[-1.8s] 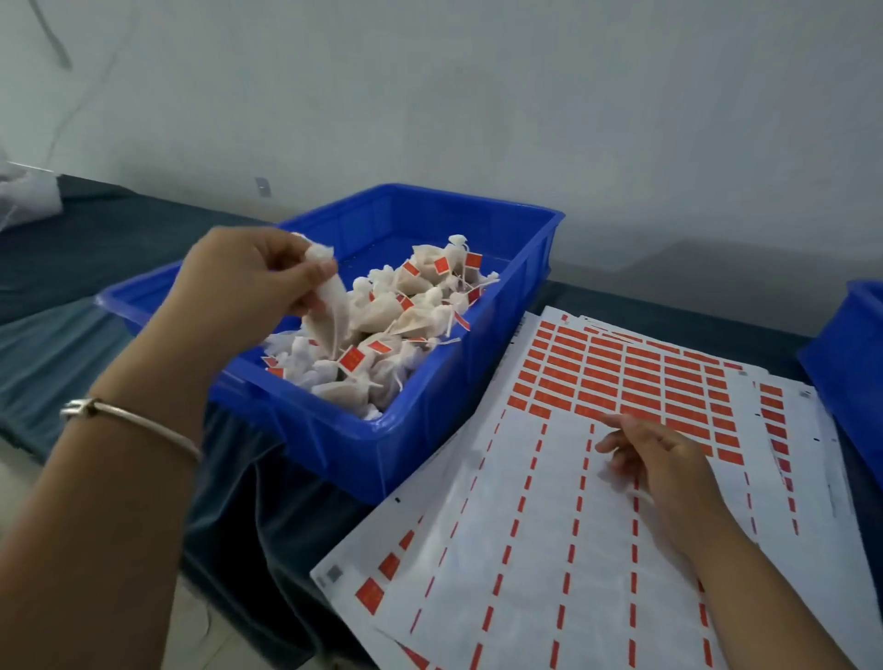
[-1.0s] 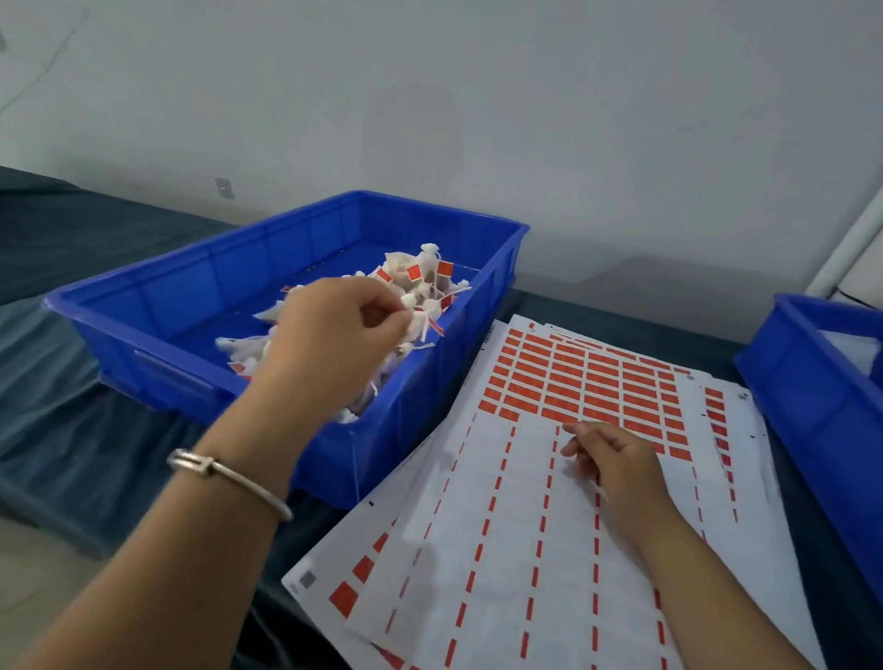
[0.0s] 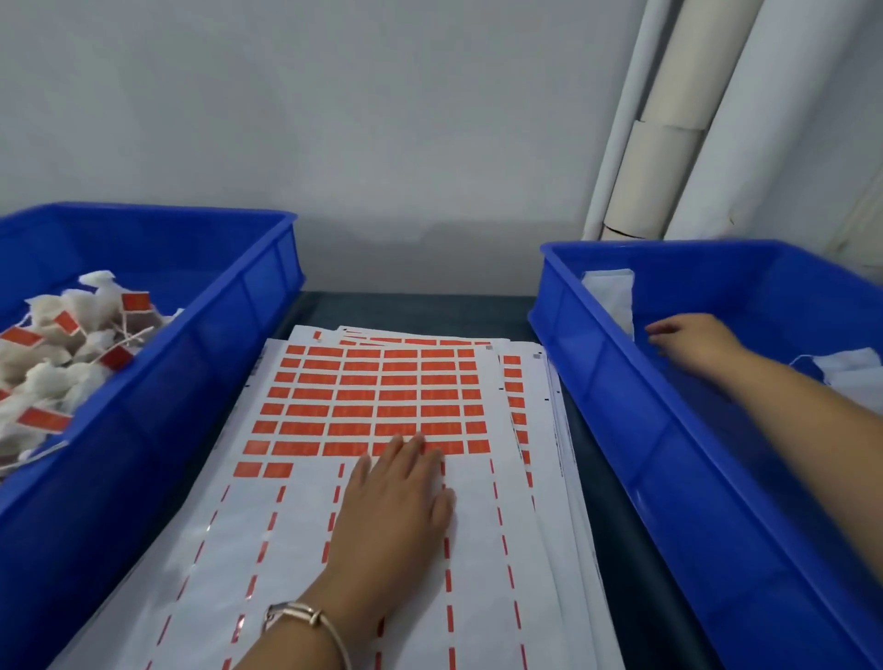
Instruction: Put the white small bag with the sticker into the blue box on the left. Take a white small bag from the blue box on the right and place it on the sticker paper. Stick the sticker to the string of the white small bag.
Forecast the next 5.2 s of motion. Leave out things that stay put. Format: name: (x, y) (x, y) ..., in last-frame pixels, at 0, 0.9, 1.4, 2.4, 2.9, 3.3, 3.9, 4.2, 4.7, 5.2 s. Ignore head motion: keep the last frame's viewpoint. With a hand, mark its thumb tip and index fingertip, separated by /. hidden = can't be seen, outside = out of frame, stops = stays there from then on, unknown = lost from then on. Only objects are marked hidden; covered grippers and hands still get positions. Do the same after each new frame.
small white drawstring bag: hidden (662, 262) (413, 437) (427, 473) (427, 501) (430, 505) (489, 453) (460, 466) (440, 491) (452, 474)
left hand: (452, 475)/(437, 426) (448, 470)/(440, 432) (458, 461)/(413, 394) (422, 450)/(427, 441) (353, 416)/(356, 412) (328, 403)/(332, 407) (434, 460)/(436, 445) (443, 460)/(447, 458) (435, 448)/(439, 457) (419, 432)/(431, 445)
right hand: (652, 339)/(646, 333) (647, 220)/(640, 214) (421, 374)/(416, 381) (429, 452)/(431, 433) (415, 463)/(416, 475) (388, 506)/(388, 502) (470, 419)/(461, 411) (435, 443)/(427, 454) (402, 504)/(396, 508) (418, 468)/(440, 449)

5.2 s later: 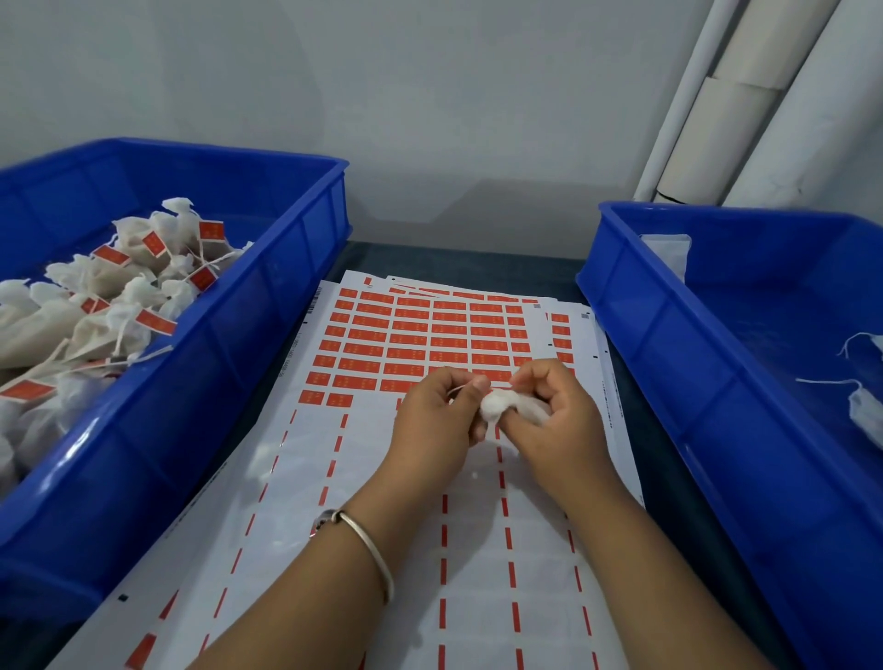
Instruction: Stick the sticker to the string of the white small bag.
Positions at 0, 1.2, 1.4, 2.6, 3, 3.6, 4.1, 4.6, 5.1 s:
small white drawstring bag: (515, 410) (507, 409) (507, 426) (511, 428) (505, 451) (414, 428) (397, 451) stops
left hand: (482, 371)/(493, 383) (486, 373)/(488, 383) (476, 380)/(477, 382) (473, 378)/(472, 375) (446, 368)/(448, 359) (355, 346)/(352, 336) (358, 418)/(350, 373) (354, 411)/(342, 379) (353, 403)/(341, 385)
right hand: (481, 403)/(506, 385) (494, 375)/(486, 382) (489, 391)/(475, 380) (489, 408)/(479, 385) (473, 450)/(459, 401) (384, 356)/(366, 366) (382, 373)/(364, 376) (382, 379)/(366, 384) (380, 376)/(360, 377)

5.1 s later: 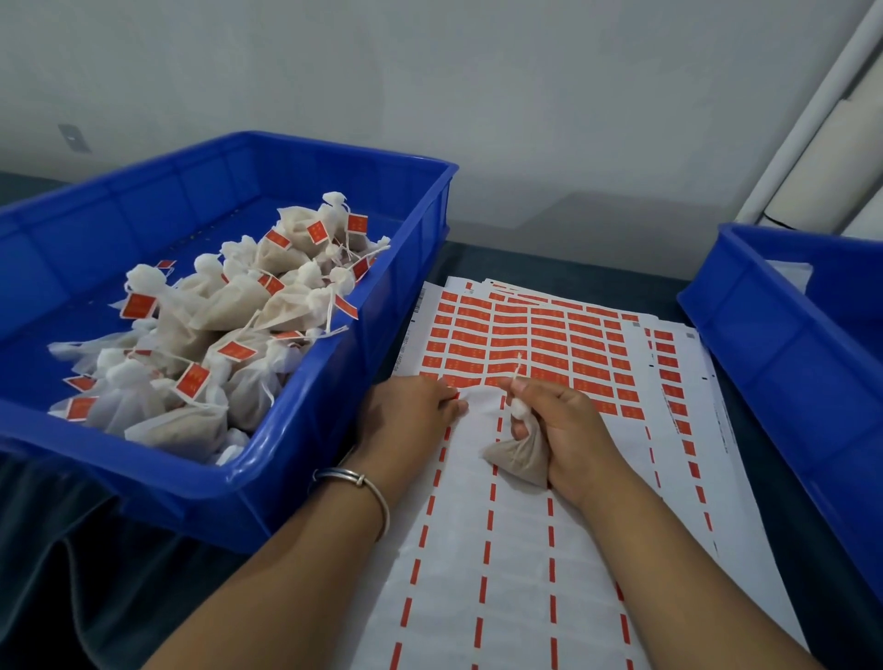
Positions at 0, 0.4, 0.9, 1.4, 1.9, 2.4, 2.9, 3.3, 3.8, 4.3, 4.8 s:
small white drawstring bag: (520, 448) (522, 447) (521, 449) (521, 449) (521, 449) (520, 429) (544, 446) (543, 452) (534, 446) (536, 441) (536, 426)
red and white sticker: (450, 394) (452, 388) (451, 393) hidden hidden hidden (570, 371) (579, 387) (577, 388) (588, 397) (584, 404)
left hand: (468, 394)/(451, 376) (456, 383)/(445, 371) (462, 391)/(447, 379) (440, 374)/(434, 377) (448, 382)/(446, 378) (406, 335)/(414, 339) (542, 355)/(559, 364) (551, 367)/(565, 377) (548, 361)/(560, 372) (585, 382)/(593, 386) (581, 412)/(588, 409)
right hand: (509, 371)/(494, 370) (508, 376)/(492, 380) (505, 379)/(490, 384) (505, 378)/(490, 383) (508, 376)/(491, 380) (530, 371)/(527, 373) (573, 379)/(579, 371) (591, 364)/(584, 367) (589, 370)/(584, 367) (592, 368)/(591, 367) (591, 373)/(582, 372)

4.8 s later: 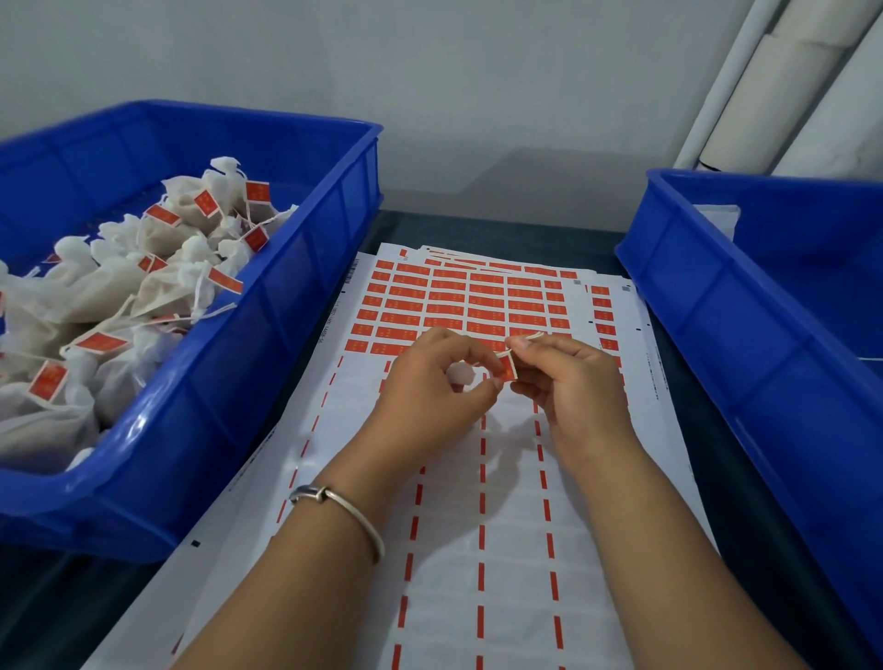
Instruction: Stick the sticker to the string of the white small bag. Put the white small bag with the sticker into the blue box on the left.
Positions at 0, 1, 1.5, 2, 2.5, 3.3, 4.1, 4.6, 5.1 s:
small white drawstring bag: (462, 394) (455, 413) (463, 402) (417, 296) (26, 391) hidden (111, 376) stops
red and white sticker: (505, 366) (486, 354) (507, 344) (413, 246) outside hidden (160, 351) stops
left hand: (507, 375)/(509, 370) (481, 342)/(485, 353) (499, 365)/(491, 361) (388, 233)/(382, 210) (6, 289)/outside (292, 262)/(288, 270) (602, 411)/(555, 348) (611, 413)/(557, 351) (600, 410)/(552, 350)
right hand: (517, 333)/(507, 333) (478, 353)/(498, 318) (503, 332)/(525, 305) (479, 362)/(476, 326) (479, 368)/(472, 337) (473, 327)/(461, 310) (727, 264)/(726, 258) unknown

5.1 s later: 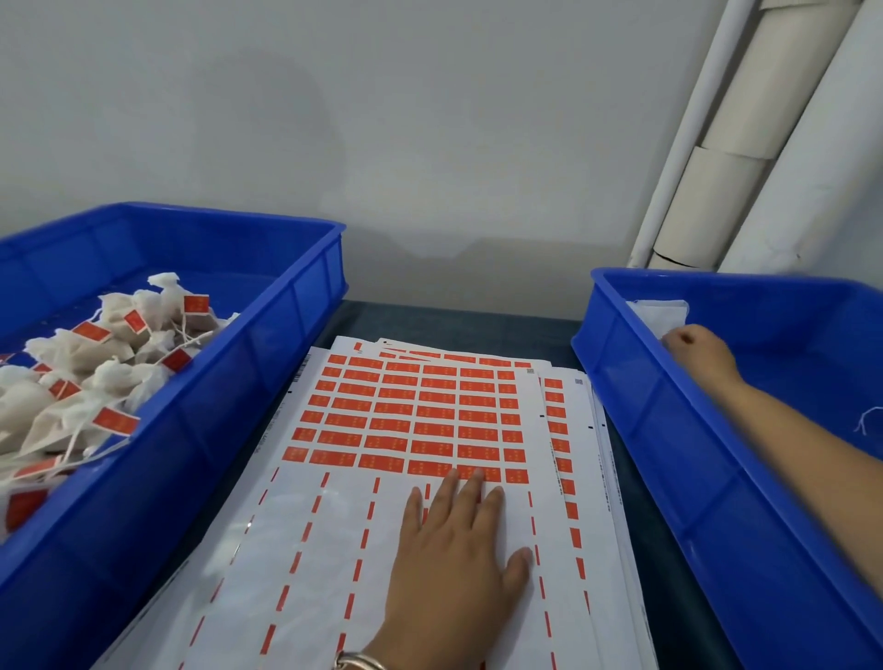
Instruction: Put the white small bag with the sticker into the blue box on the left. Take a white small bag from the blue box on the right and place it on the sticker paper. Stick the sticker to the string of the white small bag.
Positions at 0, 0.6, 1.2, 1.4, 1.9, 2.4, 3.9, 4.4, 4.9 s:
small white drawstring bag: hidden (656, 218) (501, 462) (505, 475) (475, 494) (463, 524) (539, 494) (516, 492) (481, 527)
left hand: (542, 539)/(498, 462) (526, 516)/(500, 468) (479, 462)/(471, 436) (468, 449)/(481, 453) (449, 448)/(460, 438) (466, 459)/(476, 458) (423, 446)/(427, 461) (506, 481)/(507, 491) (490, 470)/(494, 482)
right hand: (671, 343)/(660, 350) (660, 251)/(659, 229) (524, 450)/(511, 438) (528, 459)/(513, 445) (511, 460)/(505, 431) (467, 495)/(469, 465) (537, 454)/(516, 450) (499, 466)/(490, 452) (457, 502)/(429, 492)

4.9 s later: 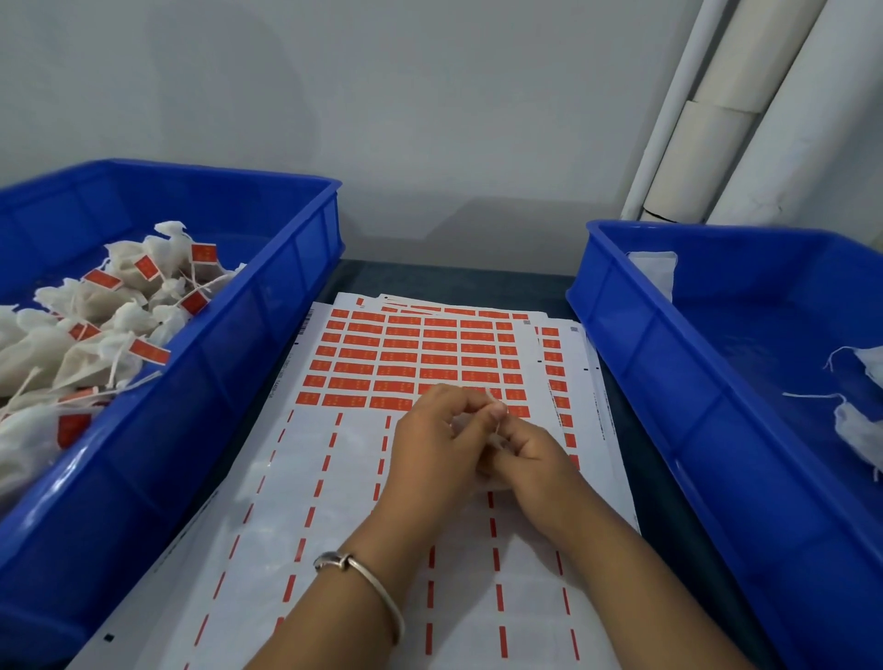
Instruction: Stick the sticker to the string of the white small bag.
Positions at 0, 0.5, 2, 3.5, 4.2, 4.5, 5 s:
small white drawstring bag: (494, 445) (491, 451) (505, 449) (501, 449) (503, 479) (488, 485) (527, 465)
left hand: (500, 397)/(505, 404) (472, 390)/(485, 405) (485, 399)/(472, 387) (484, 393)/(482, 399) (417, 369)/(417, 376) (449, 371)/(450, 376) (503, 335)/(500, 342)
right hand: (470, 427)/(447, 412) (454, 454)/(458, 435) (490, 416)/(470, 416) (475, 427)/(468, 413) (475, 465)/(459, 405) (483, 406)/(453, 407) (526, 395)/(512, 389)

